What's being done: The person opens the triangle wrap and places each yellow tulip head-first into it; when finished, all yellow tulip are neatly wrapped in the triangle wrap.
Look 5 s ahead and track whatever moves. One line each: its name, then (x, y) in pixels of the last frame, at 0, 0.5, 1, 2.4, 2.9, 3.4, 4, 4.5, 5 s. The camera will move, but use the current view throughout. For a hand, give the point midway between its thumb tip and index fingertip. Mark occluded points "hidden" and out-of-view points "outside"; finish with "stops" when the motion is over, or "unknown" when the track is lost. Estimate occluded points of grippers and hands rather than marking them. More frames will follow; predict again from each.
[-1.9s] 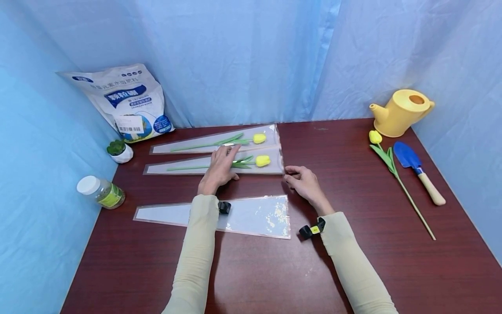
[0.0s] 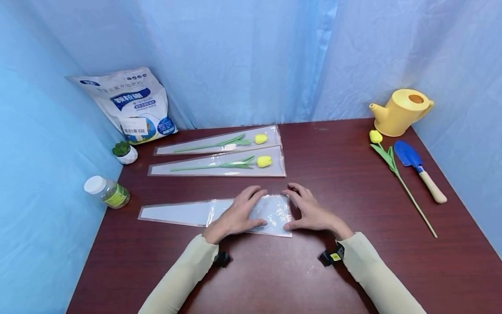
clear triangular flower wrap: (222, 215) (219, 213) (219, 212) (222, 196) (223, 196) (221, 200) stops
left hand: (270, 206) (274, 219) (273, 229) unknown
right hand: (286, 208) (286, 211) (285, 207) (291, 177) (295, 172) (296, 172) (290, 174) (287, 177) (279, 184)

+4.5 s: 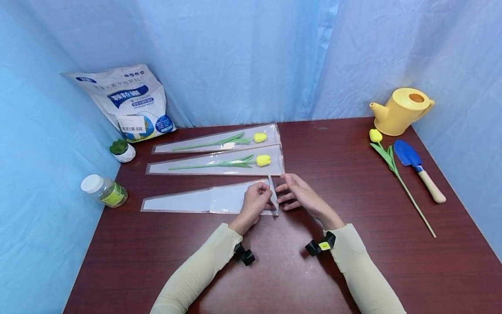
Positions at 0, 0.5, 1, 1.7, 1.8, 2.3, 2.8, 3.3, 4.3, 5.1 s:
right hand: (286, 176) (278, 183) (280, 182) (292, 190) (292, 190) (294, 191) (293, 188) (333, 171) (408, 182) (407, 186)

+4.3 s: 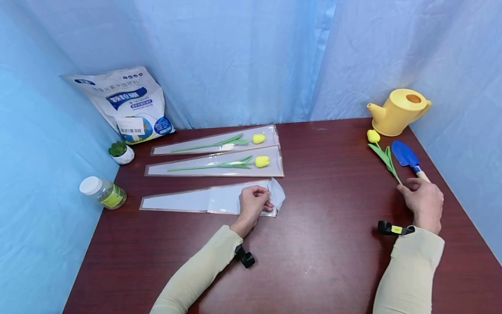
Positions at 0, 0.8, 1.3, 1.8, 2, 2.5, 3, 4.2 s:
yellow tulip with green stem: (396, 176) (395, 177) (386, 176) (380, 174) (377, 172) (362, 166) (355, 165) (340, 167)
right hand: (405, 182) (405, 186) (393, 184) (379, 177) (376, 176) (361, 172) (350, 169) (332, 168)

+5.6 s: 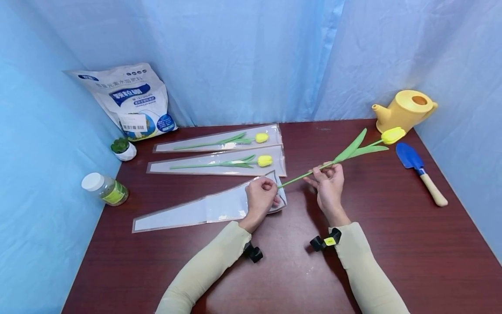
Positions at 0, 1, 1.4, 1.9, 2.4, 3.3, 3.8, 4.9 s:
yellow tulip with green stem: (333, 162) (327, 162) (321, 163) (317, 165) (312, 168) (295, 174) (290, 176) (279, 181)
right hand: (322, 166) (316, 166) (318, 160) (316, 161) (316, 163) (310, 165) (313, 164) (308, 167)

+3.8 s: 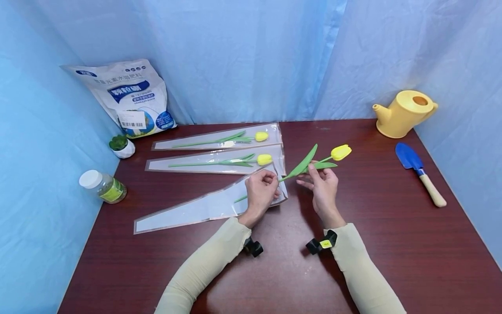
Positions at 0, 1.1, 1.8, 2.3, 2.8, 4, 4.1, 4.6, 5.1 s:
clear triangular flower wrap: (217, 205) (215, 204) (214, 203) (213, 203) (214, 203) (215, 201) (216, 200) (223, 196) (228, 190)
yellow tulip with green stem: (290, 175) (279, 181) (274, 183) (264, 187) (258, 191) (248, 195) (250, 194) (255, 191) (260, 187)
left hand: (281, 178) (281, 177) (280, 176) (278, 174) (279, 174) (282, 175) (282, 173) (271, 167) (260, 176)
right hand: (313, 163) (308, 167) (302, 170) (296, 173) (293, 176) (287, 180) (288, 179) (294, 176) (299, 174)

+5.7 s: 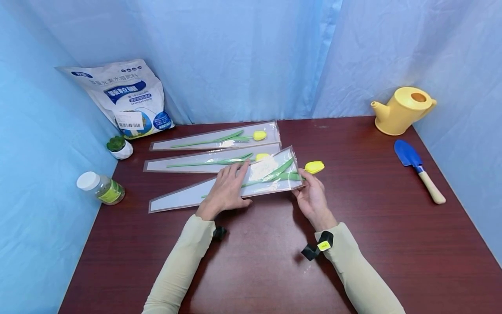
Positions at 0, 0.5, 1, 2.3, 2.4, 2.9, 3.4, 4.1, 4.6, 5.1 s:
clear triangular flower wrap: (232, 185) (231, 185) (230, 184) (231, 186) (231, 186) (230, 185) (230, 185) (230, 185) (225, 186) (220, 190)
yellow tulip with green stem: (264, 181) (262, 180) (261, 178) (253, 182) (251, 182) (243, 184) (234, 187) (229, 188) (225, 189) (221, 192)
left hand: (255, 180) (251, 176) (249, 174) (250, 176) (250, 176) (249, 175) (249, 175) (249, 175) (244, 178) (243, 184)
right hand: (304, 169) (303, 168) (320, 159) (309, 162) (307, 163) (304, 164) (298, 166) (296, 172) (295, 182) (291, 190)

